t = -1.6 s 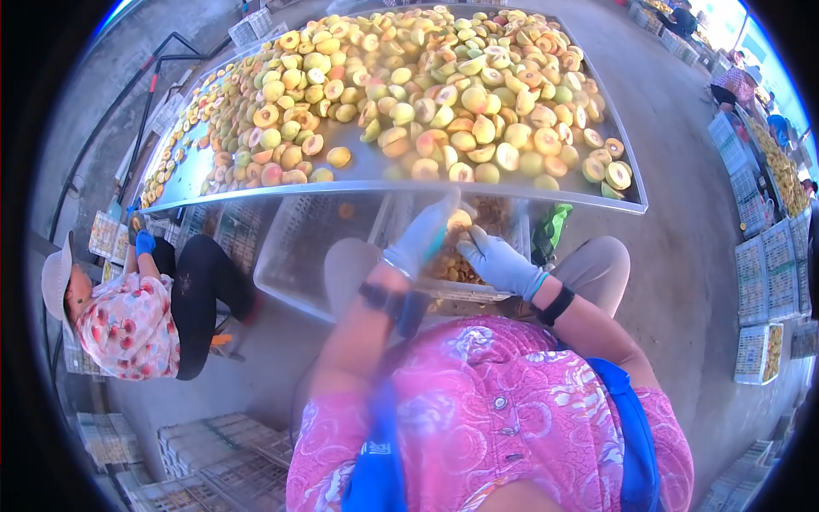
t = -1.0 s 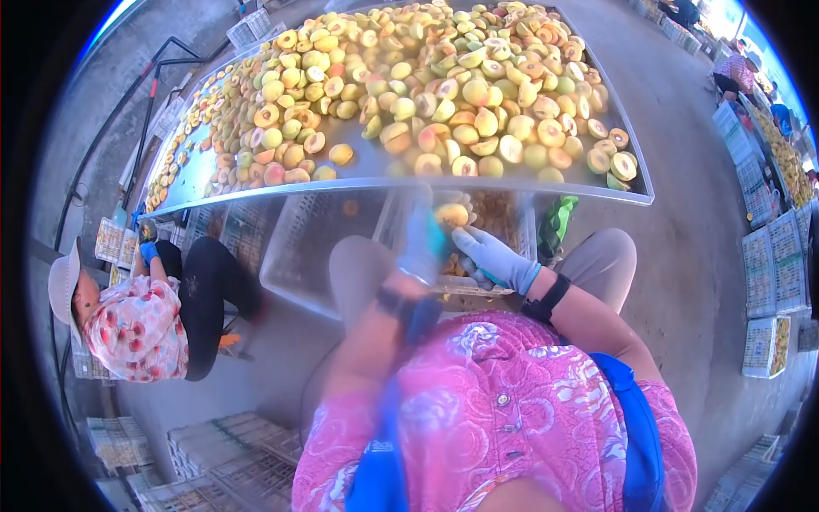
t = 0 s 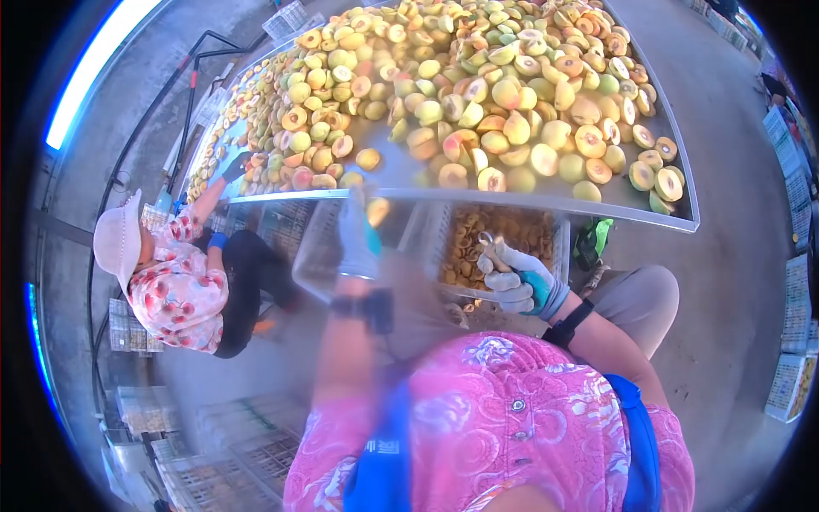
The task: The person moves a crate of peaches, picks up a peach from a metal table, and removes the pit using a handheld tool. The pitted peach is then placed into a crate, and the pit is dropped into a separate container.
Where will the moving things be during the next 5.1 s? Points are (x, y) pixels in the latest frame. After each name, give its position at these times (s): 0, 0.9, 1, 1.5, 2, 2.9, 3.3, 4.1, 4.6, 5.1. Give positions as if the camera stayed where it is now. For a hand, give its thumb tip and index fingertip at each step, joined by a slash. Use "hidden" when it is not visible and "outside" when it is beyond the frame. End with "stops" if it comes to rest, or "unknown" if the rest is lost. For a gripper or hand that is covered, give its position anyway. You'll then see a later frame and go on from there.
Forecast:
metal pitting tool: (491, 248) (485, 230) (488, 226) (500, 224) (496, 231) (497, 237) (496, 239) (492, 252) (487, 256) hidden
yellow peach half: (424, 179) (443, 190) (455, 195) (484, 210) (485, 221) (488, 220) (489, 226) (487, 241) (485, 243) hidden
left hand: (355, 188)/(373, 188) (446, 190)/(451, 174) (456, 192)/(467, 180) (467, 193)/(493, 191) (472, 200)/(494, 206) (465, 194)/(490, 202) (466, 196)/(492, 215) (476, 201)/(498, 243) (472, 210)/(494, 242) (488, 225)/(493, 252)
right hand: (505, 244)/(494, 267) (489, 232)/(480, 252) (490, 234)/(484, 246) (500, 236)/(507, 234) (493, 245)/(501, 240) (496, 238)/(477, 251) (497, 242)/(479, 253) (493, 253)/(473, 268) (485, 261)/(470, 272) (489, 258)/(492, 290)

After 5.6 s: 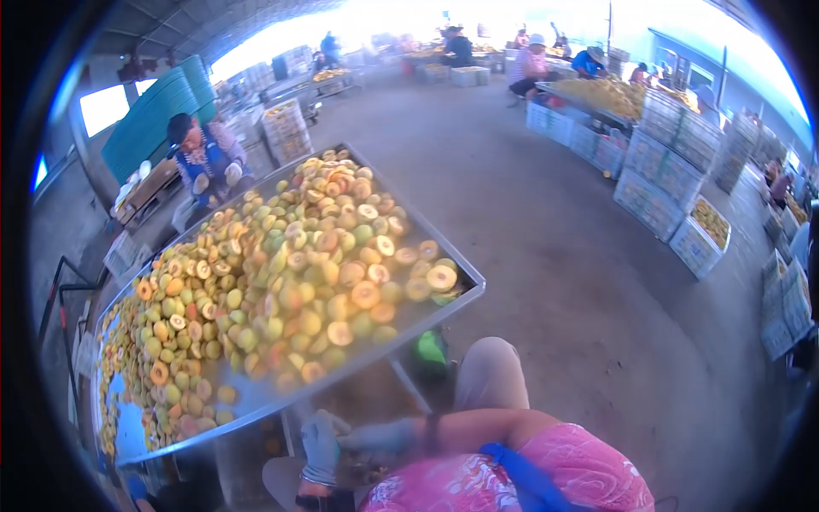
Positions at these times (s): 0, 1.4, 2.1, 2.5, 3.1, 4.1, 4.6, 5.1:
metal pitting tool: hidden hidden hidden (342, 425) (360, 423) hidden hidden hidden
yellow peach half: (289, 380) (289, 380) (289, 380) (289, 380) hidden (353, 393) (390, 358) (383, 366)
left hand: (319, 412)/(340, 430) (300, 417)/(334, 431) (299, 417)/(314, 425) (227, 418)/(233, 411) (294, 382)/(274, 373) (274, 400)/(270, 396) (302, 380)/(300, 373) (307, 385)/(308, 380)
right hand: (340, 437)/(345, 448) (338, 443)/(352, 462) (346, 435)/(342, 450) (344, 418)/(339, 433) (354, 424)/(376, 438) (354, 395)/(350, 392) (394, 358)/(394, 357) (388, 365)/(386, 367)

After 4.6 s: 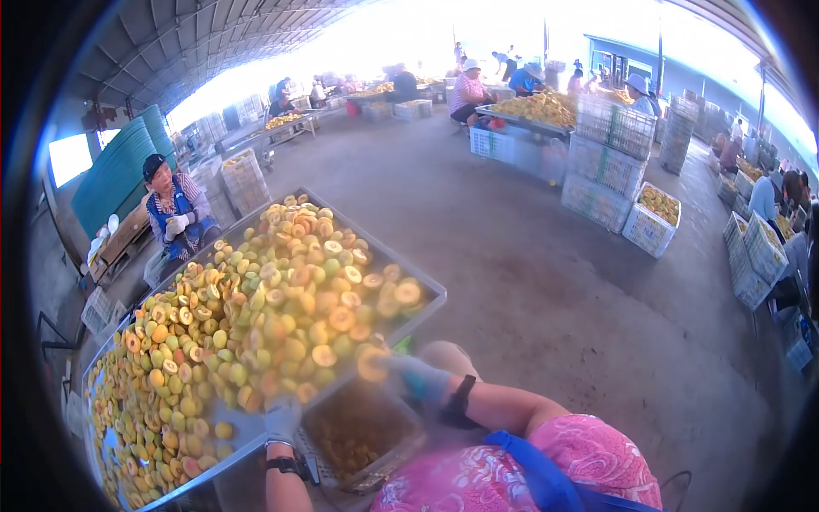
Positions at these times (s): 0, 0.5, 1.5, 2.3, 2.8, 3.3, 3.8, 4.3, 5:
yellow peach half: (372, 365) (369, 374) (337, 406) hidden hidden (326, 428) (318, 430) stops
left hand: (294, 406)/(291, 401) (300, 408)/(300, 404) (334, 424)/(340, 413) (331, 436)/(338, 433) (328, 433)/(339, 428) (330, 436)/(328, 423) (296, 437)/(305, 423) (298, 438)/(305, 421) (282, 431)/(302, 422)
right hand: (376, 357)/(376, 359) (372, 365)/(370, 369) (343, 426)/(337, 427) (349, 437)/(346, 427) (343, 444)/(345, 434) (343, 432)/(339, 429) (336, 444)/(342, 441) (330, 444)/(336, 440) (326, 444)/(328, 436)

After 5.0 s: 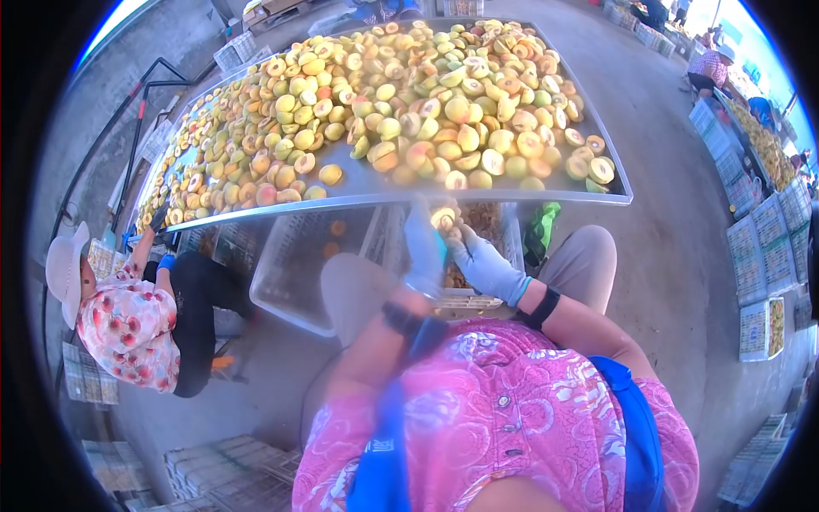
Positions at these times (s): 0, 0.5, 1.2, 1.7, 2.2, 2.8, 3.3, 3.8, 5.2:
metal pitting tool: (457, 230) (454, 230) (454, 228) (458, 228) (455, 232) (460, 249) (451, 248) hidden (464, 220)
yellow peach half: (444, 220) (440, 221) (444, 216) (443, 218) (446, 220) (454, 238) (443, 235) hidden hidden
yellow peach half: (403, 175) (403, 175) (403, 175) (403, 175) (403, 175) (403, 175) (403, 175) hidden (445, 209)
left hand: (417, 198)/(444, 203) (412, 204)/(442, 203) (412, 205)/(443, 201) (413, 202)/(445, 202) (417, 200)/(449, 206) (440, 203)/(463, 232) (417, 204)/(451, 223) (354, 173)/(346, 165) (451, 207)/(452, 200)
right hand: (451, 239)/(454, 235) (452, 236)/(450, 235) (454, 232)/(450, 234) (456, 235)/(449, 238) (452, 237)/(447, 243) (451, 255)/(447, 268) (460, 248)/(444, 262) (454, 238)/(438, 251) (467, 225)/(454, 238)

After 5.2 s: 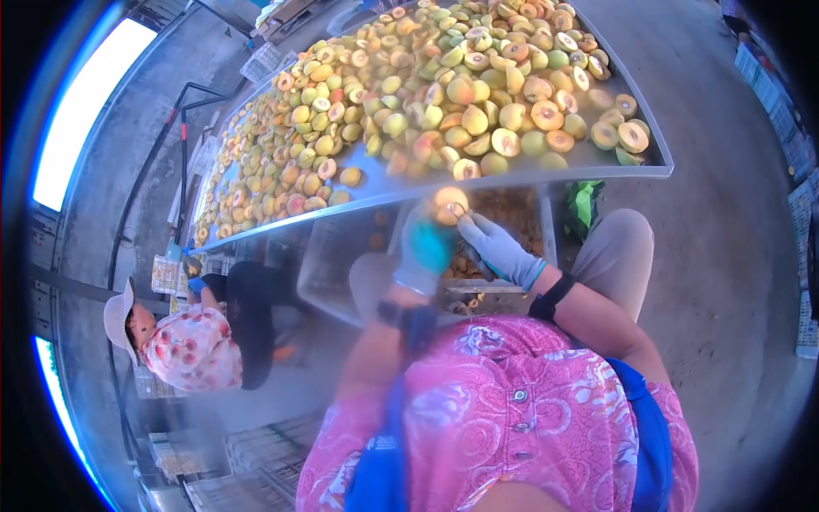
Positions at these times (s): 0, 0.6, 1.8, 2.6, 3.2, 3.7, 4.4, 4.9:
yellow peach half: (449, 205) (460, 207) (464, 211) (412, 219) hidden hidden hidden hidden
orange-yellow peach half: (397, 164) (397, 164) (397, 164) (397, 164) (390, 156) (413, 176) (459, 201) (458, 206)
left hand: (446, 206)/(450, 196) (446, 201)/(462, 195) (436, 185)/(469, 200) (380, 196)/(411, 198) (402, 166)/(382, 160) (424, 178)/(418, 162) (445, 191)/(467, 187) (437, 185)/(462, 190)
right hand: (462, 225)/(456, 237) (469, 220)/(477, 226) (468, 227)/(463, 239) (473, 225)/(467, 250) (467, 220)/(458, 240) (458, 216)/(453, 239) (474, 212)/(471, 211) (468, 221)/(466, 222)

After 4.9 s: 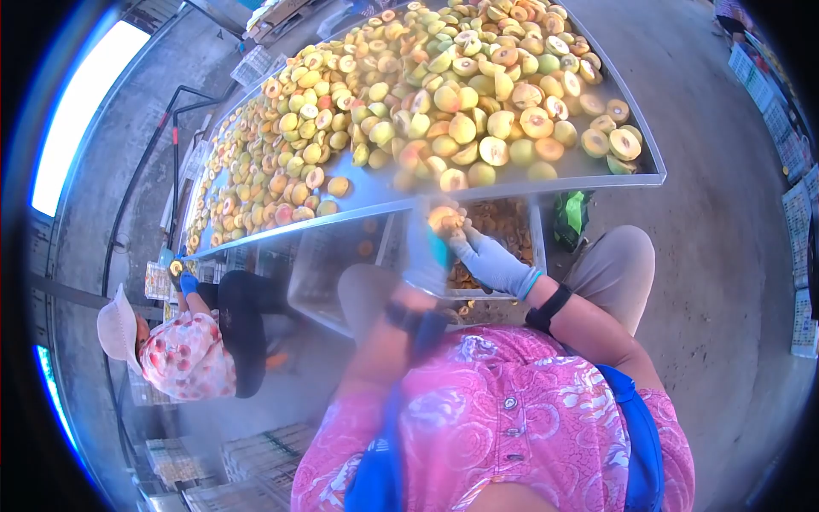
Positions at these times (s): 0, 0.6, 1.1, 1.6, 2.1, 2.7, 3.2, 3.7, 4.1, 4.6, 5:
metal pitting tool: (459, 229) (457, 240) (446, 252) (438, 239) (447, 231) (452, 227) (461, 225) (455, 233) (453, 247) (441, 255) (440, 247)
orange-yellow peach half: (444, 220) (449, 224) (443, 236) (367, 231) hidden hidden hidden hidden hidden hidden hidden
yellow peach half: (404, 180) (404, 180) (404, 180) (404, 180) (404, 173) (425, 202) (448, 216) (445, 221) (449, 236) (357, 230) hidden
left hand: (423, 198)/(448, 203) (430, 196)/(458, 214) (431, 204)/(454, 228) (345, 218)/(367, 215) (416, 185)/(396, 166) (432, 213)/(437, 197) (443, 210)/(458, 206) (416, 201)/(447, 202) (427, 204)/(459, 223) (342, 211)/(361, 211) (411, 183)/(384, 165)
right hand: (455, 235)/(453, 234) (454, 243)/(447, 256) (440, 253)/(439, 270) (449, 240)/(441, 265) (455, 229)/(444, 252) (452, 234)/(450, 247) (458, 231)/(461, 237) (452, 232)/(450, 243) (453, 249)/(446, 273) (455, 253)/(451, 280) (450, 243)/(440, 266)

